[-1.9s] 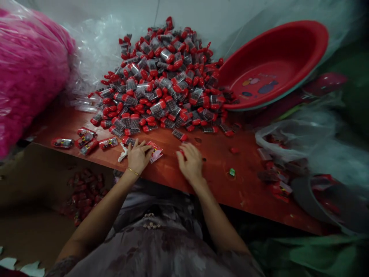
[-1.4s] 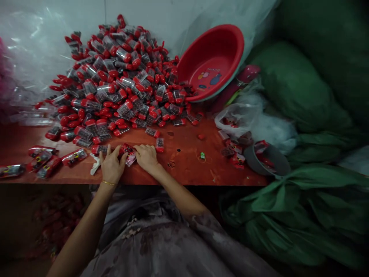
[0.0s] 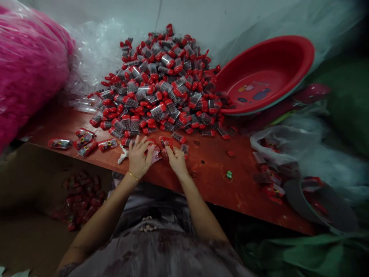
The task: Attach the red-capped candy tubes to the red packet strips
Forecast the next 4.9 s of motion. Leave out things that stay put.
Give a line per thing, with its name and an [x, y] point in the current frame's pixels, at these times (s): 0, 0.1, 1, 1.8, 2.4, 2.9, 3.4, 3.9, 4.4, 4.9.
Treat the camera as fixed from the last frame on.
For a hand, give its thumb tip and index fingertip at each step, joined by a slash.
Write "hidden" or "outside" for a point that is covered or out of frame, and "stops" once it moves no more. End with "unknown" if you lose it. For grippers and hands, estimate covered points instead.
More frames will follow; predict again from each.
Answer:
red-capped candy tube: [184, 149] [184, 149] [184, 153] [187, 167] [180, 170] [179, 167] [171, 167] [161, 163] hidden hidden
red printed packet sleeve: [166, 144] [166, 148] [163, 157] [165, 159] [166, 156] [166, 158] [159, 158] [156, 159] hidden hidden
left hand: [153, 147]/[154, 144] [159, 150]/[160, 150] [168, 152]/[164, 154] [165, 152]/[163, 156] [175, 159]/[169, 158] [179, 163]/[174, 165] [172, 158]/[170, 161] [167, 163]/[171, 165] [90, 182]/[97, 178] [154, 156]/[154, 147]
right hand: [167, 146]/[164, 154] [167, 149]/[165, 158] [186, 151]/[178, 148] [185, 173]/[184, 162] [179, 175]/[179, 162] [176, 170]/[177, 156] [171, 170]/[171, 157] [166, 170]/[165, 168] [175, 143]/[175, 137] [160, 142]/[161, 148]

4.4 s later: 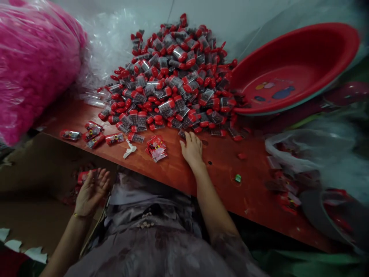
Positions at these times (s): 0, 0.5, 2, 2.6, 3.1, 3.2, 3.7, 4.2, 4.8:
red-capped candy tube: [183, 135] hidden [185, 147] [184, 147] [181, 152] [181, 153] [183, 178] [179, 182] [178, 177]
red printed packet sleeve: [157, 148] [160, 150] [165, 150] [169, 155] [160, 155] [159, 155] [167, 162] [166, 161] [169, 163]
left hand: [96, 174]/[103, 171] [159, 154]/[159, 144] [167, 155]/[166, 155] [169, 150]/[164, 153] [160, 151]/[155, 154] [159, 150]/[155, 153] [166, 155]/[163, 157] [167, 157]/[162, 156] [171, 162]/[169, 158]
right hand: [181, 142]/[182, 135] [166, 140]/[167, 145] [171, 151]/[167, 154] [185, 148]/[186, 145] [184, 154]/[179, 147] [182, 156]/[179, 151] [183, 175]/[179, 180] [177, 179]/[175, 185] [177, 175]/[176, 183]

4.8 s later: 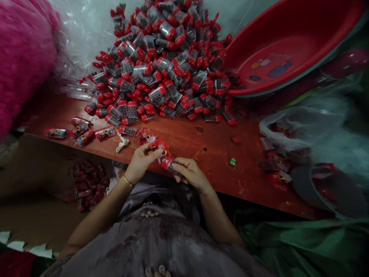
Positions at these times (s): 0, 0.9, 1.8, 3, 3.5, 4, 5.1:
red-capped candy tube: [172, 166] [172, 156] [170, 156] [165, 152] [120, 154] hidden hidden
red-capped candy tube: hidden hidden hidden hidden hidden [183, 132] [185, 143]
red printed packet sleeve: [163, 153] [164, 141] [160, 142] [156, 145] [117, 153] hidden hidden
left hand: [164, 151]/[162, 148] [169, 155]/[166, 154] [171, 150]/[176, 151] [167, 145]/[172, 152] [125, 155]/[131, 157] [106, 156]/[102, 152] [150, 140]/[148, 134]
right hand: [171, 165]/[171, 172] [172, 157]/[169, 163] [173, 158]/[168, 162] [167, 157]/[165, 161] [167, 136]/[169, 140] [186, 138]/[185, 131] [187, 149]/[186, 144]

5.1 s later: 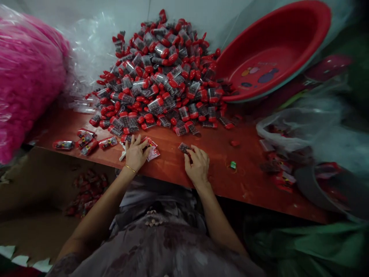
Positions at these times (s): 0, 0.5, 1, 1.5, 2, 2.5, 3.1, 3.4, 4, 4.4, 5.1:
red-capped candy tube: [184, 148] [189, 150] [189, 150] [189, 155] [188, 156] [183, 171] [177, 163] [172, 161] [170, 159] [167, 157] hidden
red-capped candy tube: [180, 130] [180, 130] [180, 130] [180, 130] [180, 130] [180, 130] [180, 130] [180, 130] [180, 130] [180, 130] [180, 149]
red printed packet sleeve: [152, 149] [159, 149] [161, 154] [167, 154] [166, 157] [168, 160] [165, 150] [160, 149] [160, 150] [161, 151] hidden
left hand: [151, 148]/[149, 141] [156, 149]/[157, 143] [164, 151]/[161, 151] [167, 149]/[164, 151] [165, 150]/[165, 154] [169, 153]/[166, 155] [174, 156]/[171, 155] [170, 151]/[169, 157] [169, 153]/[172, 156] [171, 155]/[173, 164] [102, 166]/[111, 164]
right hand: [186, 154]/[186, 150] [165, 154]/[163, 151] [167, 152]/[166, 162] [194, 155]/[191, 150] [187, 161]/[189, 152] [181, 177]/[181, 165] [173, 165]/[175, 155] [168, 163]/[171, 157] [175, 162]/[171, 163] [169, 162]/[169, 166] [172, 149]/[176, 143]

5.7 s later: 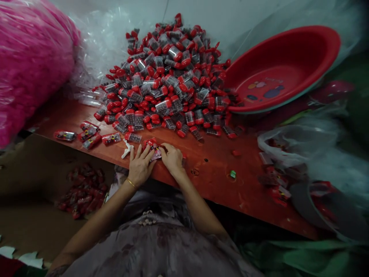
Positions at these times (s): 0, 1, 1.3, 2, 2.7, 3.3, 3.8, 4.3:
red-capped candy tube: [183, 157] [183, 157] [183, 159] [181, 171] [180, 165] [183, 163] [185, 167] [180, 163]
red printed packet sleeve: [155, 151] [163, 153] [165, 152] [171, 160] [167, 153] [172, 148] [163, 146] [168, 150]
left hand: [156, 160]/[157, 151] [165, 149]/[161, 152] [165, 146]/[161, 151] [172, 154]/[169, 155] [176, 159]/[170, 158] [179, 158]/[176, 160] [167, 142]/[166, 148] [176, 149]/[171, 157]
right hand: [161, 147]/[159, 146] [175, 152]/[169, 155] [179, 160]/[188, 161] [185, 169]/[183, 171] [181, 166]/[180, 165] [182, 164]/[179, 163] [187, 171]/[184, 163] [184, 173]/[176, 167]

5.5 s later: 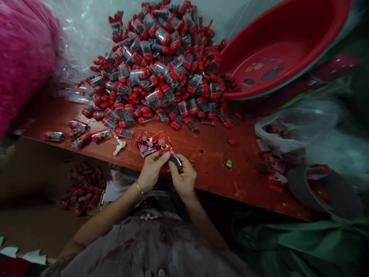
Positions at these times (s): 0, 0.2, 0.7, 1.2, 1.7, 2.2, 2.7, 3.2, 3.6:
red-capped candy tube: [175, 160] [175, 158] [176, 160] [175, 163] [179, 163] [193, 162] [202, 161] [205, 167] [178, 161]
red printed packet sleeve: [163, 144] [164, 143] [165, 144] [167, 150] [170, 148] [186, 148] [191, 145] [196, 151] [172, 150]
left hand: [171, 154]/[172, 155] [169, 154]/[170, 158] [173, 154]/[174, 154] [179, 158]/[181, 157] [175, 159]/[177, 165] [197, 161]/[185, 166] [195, 149]/[187, 155] [213, 169]/[209, 169] [181, 158]/[179, 166]
right hand: [170, 162]/[171, 157] [172, 159]/[169, 156] [170, 162]/[170, 157] [171, 165]/[169, 162] [174, 162]/[171, 160] [193, 163]/[188, 161] [201, 166]/[200, 158] unknown

